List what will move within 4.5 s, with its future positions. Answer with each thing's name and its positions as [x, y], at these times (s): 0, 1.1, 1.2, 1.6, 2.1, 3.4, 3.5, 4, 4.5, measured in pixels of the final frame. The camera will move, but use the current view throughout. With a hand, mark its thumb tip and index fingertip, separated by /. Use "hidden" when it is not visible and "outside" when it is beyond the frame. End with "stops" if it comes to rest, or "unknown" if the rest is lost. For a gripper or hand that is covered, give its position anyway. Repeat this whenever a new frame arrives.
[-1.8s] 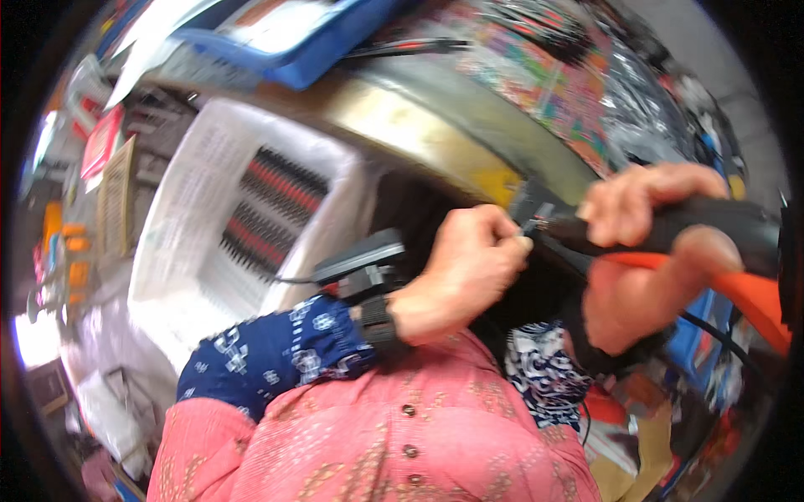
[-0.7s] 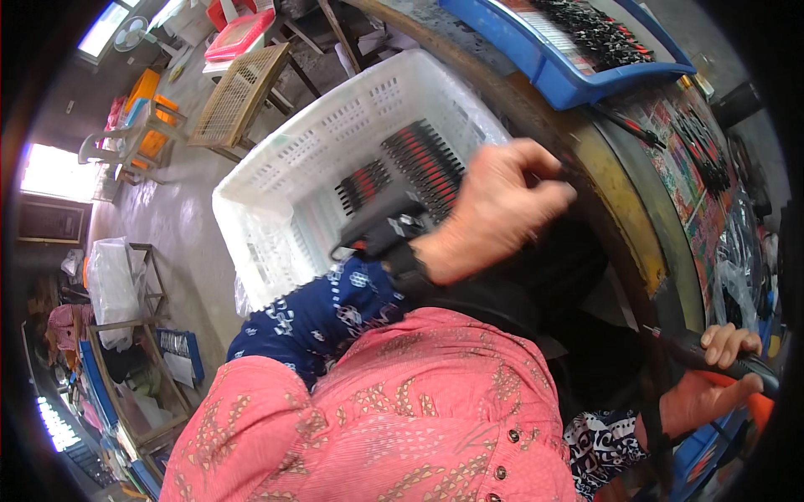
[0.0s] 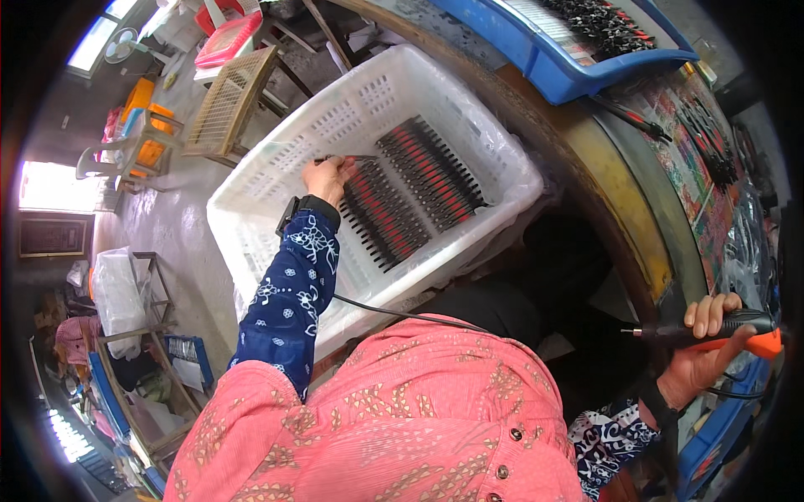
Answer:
black and red drawing compass: [634, 119] [634, 119] [634, 119] [634, 119] [634, 119] [634, 119] [638, 120] [640, 146] [657, 167]
left hand: [339, 156]/[340, 154] [339, 176]/[334, 172] [340, 178]/[335, 173] [342, 179]/[336, 175] [332, 176]/[328, 180] [619, 154]/[637, 140] [624, 146]/[641, 133] [657, 169]/[650, 155] [667, 214]/[666, 196]
right hand: [750, 332]/[729, 303] [746, 321]/[730, 301] [746, 322]/[730, 301] [745, 322]/[730, 302] [745, 322]/[729, 301] [742, 319]/[715, 293] stops

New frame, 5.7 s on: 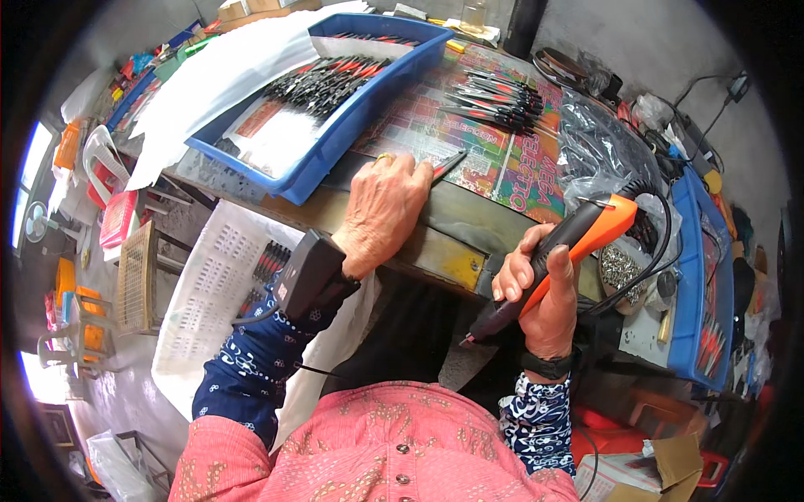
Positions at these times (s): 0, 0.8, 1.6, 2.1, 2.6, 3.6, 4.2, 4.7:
black and orange electric screwdriver: [560, 259] [550, 269] [554, 269] [553, 267] [551, 268] [549, 269] stops
black and red drawing compass: [436, 173] [376, 206] [241, 312] [241, 304] stops
left hand: [415, 184]/[417, 178] [345, 229]/[341, 212] [242, 316]/[238, 314] [236, 314]/[235, 309] [237, 315]/[237, 311] [243, 313]/[242, 301] stops
right hand: [572, 248]/[529, 243] [588, 241]/[542, 231] [581, 232]/[553, 230] [574, 229]/[551, 229] [573, 229]/[551, 230] [569, 236]/[552, 232] stops

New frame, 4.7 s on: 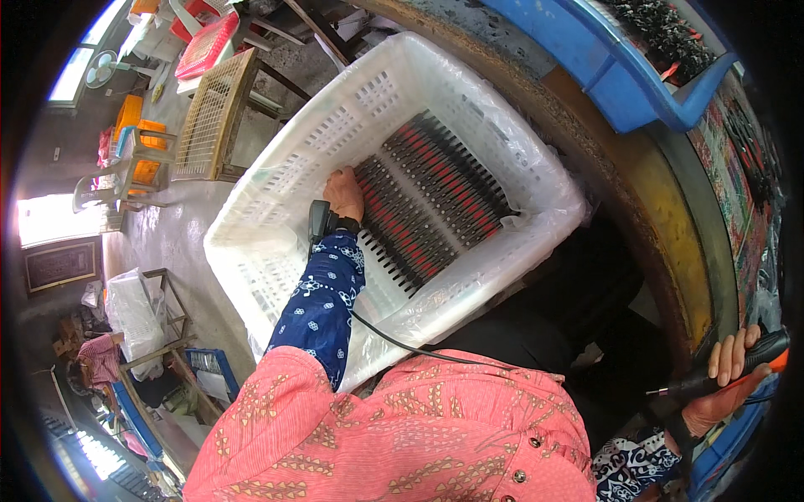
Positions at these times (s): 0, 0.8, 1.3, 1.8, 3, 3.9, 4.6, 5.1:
black and orange electric screwdriver: [729, 365] [730, 369] [732, 366] [732, 370] [749, 384] [748, 408] [751, 414] hidden
left hand: [349, 179]/[349, 175] [358, 204]/[348, 179] [365, 220]/[350, 200] [376, 199]/[346, 184] [565, 224]/[583, 215] [755, 146]/[751, 131] [752, 158]/[752, 151] unknown

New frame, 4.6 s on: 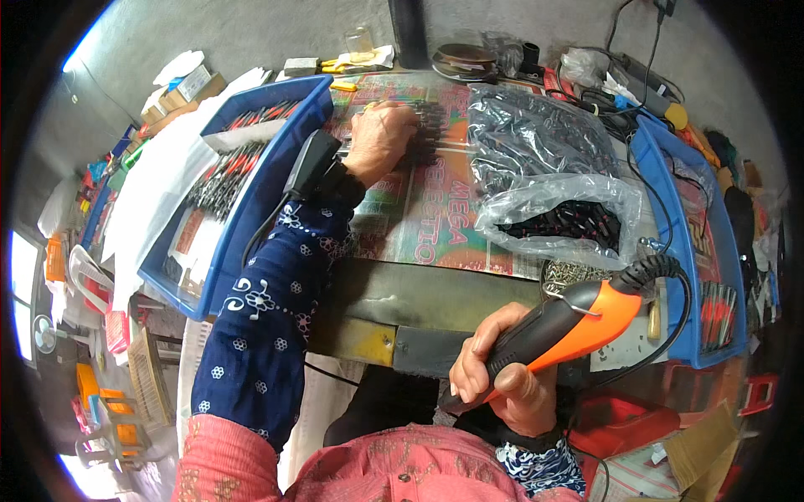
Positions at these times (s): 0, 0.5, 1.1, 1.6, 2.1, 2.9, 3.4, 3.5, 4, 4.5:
black and orange electric screwdriver: [546, 336] [563, 391] [490, 456] [441, 477] [436, 455] [405, 442] [426, 428] [429, 428] [411, 446] [395, 449]
black and red drawing compass: [402, 119] [384, 141] [376, 393] [407, 389] [410, 387] [412, 380] [414, 379] stops
left hand: [411, 127]/[410, 120] [392, 138]/[391, 125] [381, 380]/[388, 364] [411, 375]/[414, 374] [416, 377]/[419, 377] stops
right hand: [513, 377]/[484, 342] [541, 425]/[522, 351] [456, 498]/[473, 355] outside/[429, 363] outside/[419, 348] [345, 476]/[402, 341] [417, 494]/[409, 329] outside/[401, 324] outside/[399, 337] outside/[393, 342]

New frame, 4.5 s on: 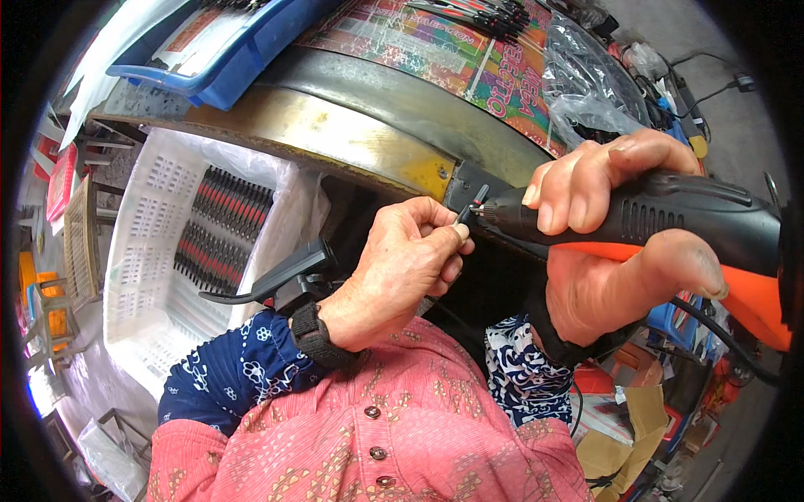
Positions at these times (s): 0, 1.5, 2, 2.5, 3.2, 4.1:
black and orange electric screwdriver: [653, 228] [642, 178] [657, 203] [697, 287] [699, 259] [696, 264]
black and red drawing compass: [461, 223] [457, 215] [455, 240] [385, 119] hidden hidden
left hand: [468, 227]/[463, 228] [472, 226]/[459, 234] [470, 225]/[461, 230] [386, 128]/[381, 106] [429, 24]/[436, 9] [477, 11]/[484, 2]
right hand: [742, 303]/[614, 126] [682, 168]/[575, 99] [659, 202]/[585, 117] [721, 326]/[668, 206] [696, 253]/[644, 197] [705, 275]/[650, 210]

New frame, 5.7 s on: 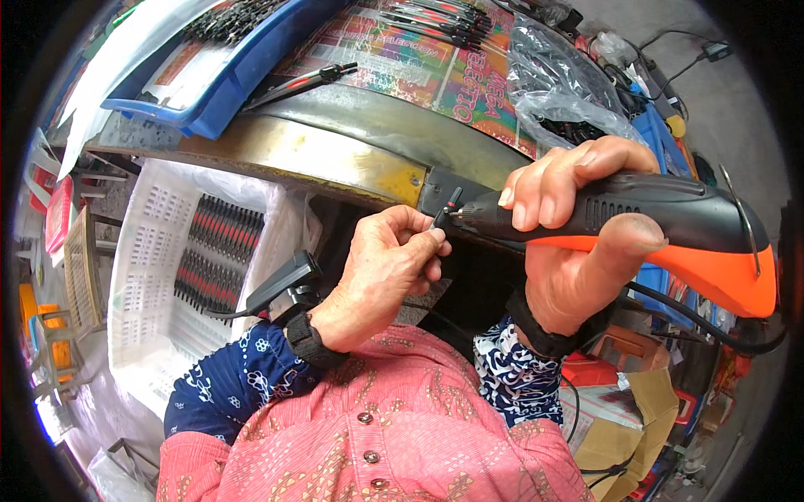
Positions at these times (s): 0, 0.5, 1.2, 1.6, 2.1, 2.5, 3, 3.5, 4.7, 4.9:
black and orange electric screwdriver: [624, 222] [623, 217] [616, 204] [619, 208] [611, 207] [597, 188] [593, 166] [597, 173] [673, 244] [671, 237]
black and red drawing compass: [435, 228] [436, 228] [437, 229] [436, 229] [436, 229] [436, 228] [437, 227] [438, 227] [324, 91] [324, 85]
left hand: [443, 232]/[440, 233] [446, 232]/[440, 234] [447, 233]/[439, 236] [447, 233]/[439, 233] [446, 232]/[439, 235] [444, 232]/[439, 240] [444, 232]/[439, 241] [444, 231]/[442, 239] [324, 97]/[328, 82] [327, 76]/[336, 62]
right hand: [676, 251]/[580, 146] [675, 240]/[563, 139] [654, 208]/[557, 131] [673, 230]/[559, 132] [683, 241]/[545, 123] [662, 202]/[536, 114] [596, 159]/[527, 110] [596, 167]/[529, 110] [672, 250]/[614, 184] [660, 232]/[610, 181]

